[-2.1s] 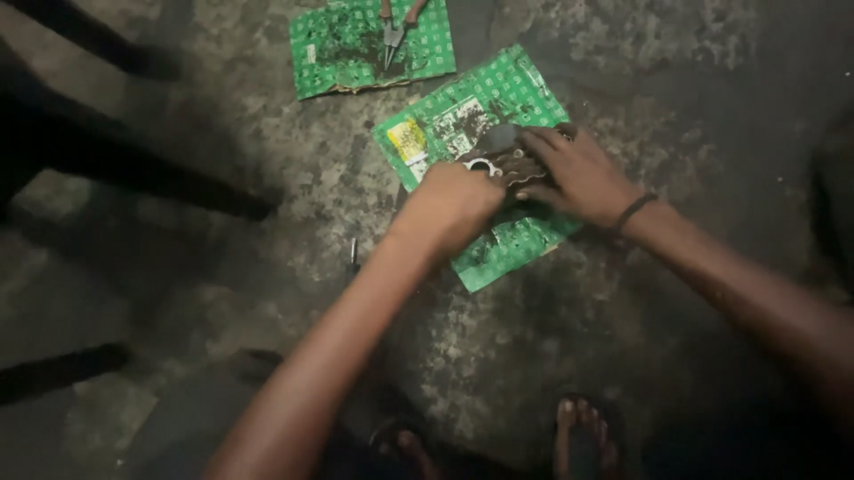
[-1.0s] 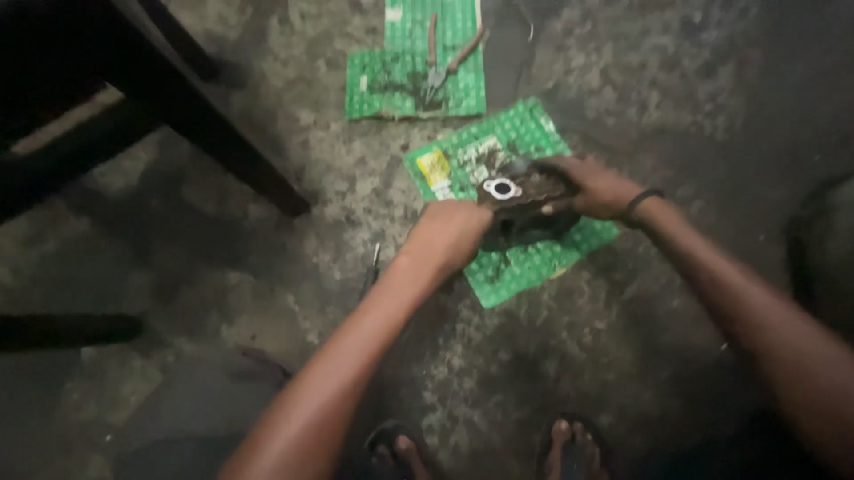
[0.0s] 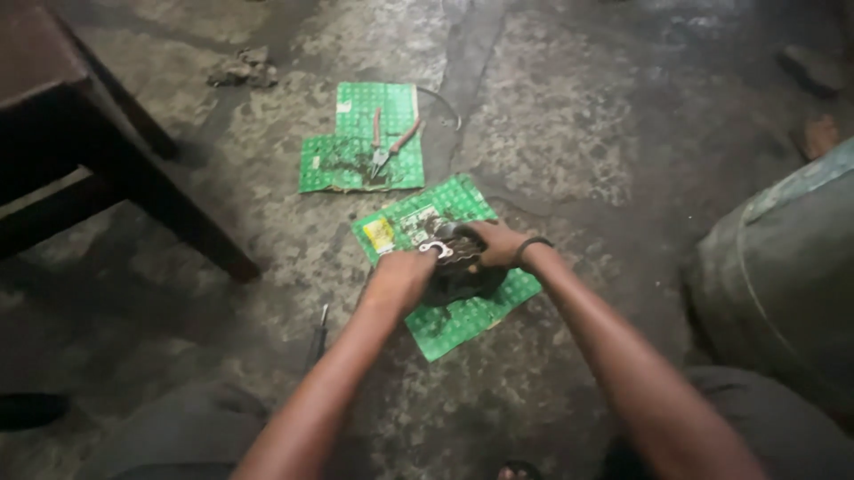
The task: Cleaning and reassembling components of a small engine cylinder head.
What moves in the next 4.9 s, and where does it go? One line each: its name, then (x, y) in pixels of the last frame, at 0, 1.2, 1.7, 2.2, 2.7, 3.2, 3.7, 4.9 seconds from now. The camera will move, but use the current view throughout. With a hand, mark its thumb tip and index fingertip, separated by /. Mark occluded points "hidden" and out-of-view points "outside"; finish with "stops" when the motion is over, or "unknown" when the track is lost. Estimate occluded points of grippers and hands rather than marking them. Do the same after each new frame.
left hand: (423, 268)/(426, 264) (421, 268)/(421, 255) (430, 297)/(420, 284) (403, 310)/(419, 286) (431, 306)/(430, 293) (441, 300)/(429, 296) (421, 300)/(416, 287) (428, 298)/(428, 286)
right hand: (471, 271)/(456, 228) (461, 262)/(452, 229) (473, 250)/(477, 245) (477, 243)/(497, 241) (485, 231)/(499, 237) (485, 229)/(500, 232) stops

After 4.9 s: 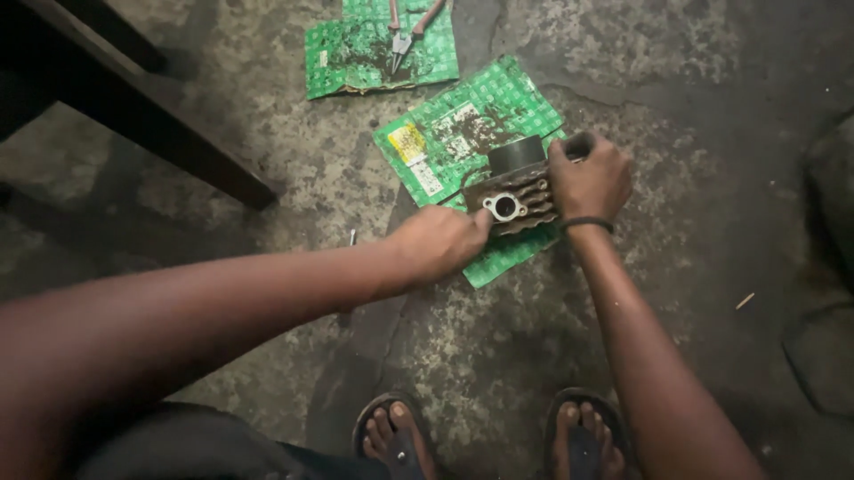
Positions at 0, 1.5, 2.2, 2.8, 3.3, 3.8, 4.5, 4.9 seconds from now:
left hand: (473, 236)/(473, 221) (451, 254)/(460, 232) (466, 239)/(463, 229) (458, 238)/(455, 234) (461, 235)/(458, 220) (430, 232)/(434, 228) (458, 239)/(448, 243) (453, 239)/(450, 234)

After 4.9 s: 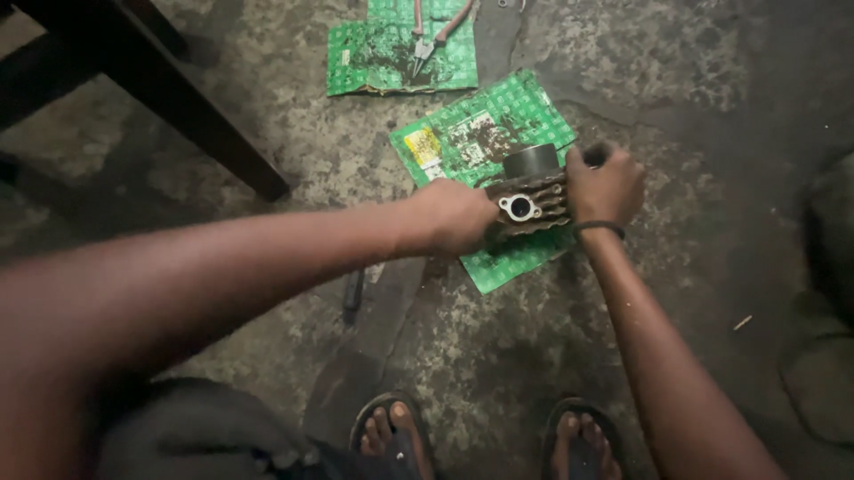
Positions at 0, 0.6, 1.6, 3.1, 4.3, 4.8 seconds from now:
left hand: (471, 237)/(466, 232) (487, 215)/(475, 212) (477, 194)/(465, 183) (448, 224)/(460, 199) (460, 243)/(479, 215) (458, 242)/(477, 229)
right hand: (572, 146)/(588, 153) (561, 145)/(585, 144) (560, 130)/(584, 133) (578, 160)/(588, 163) stops

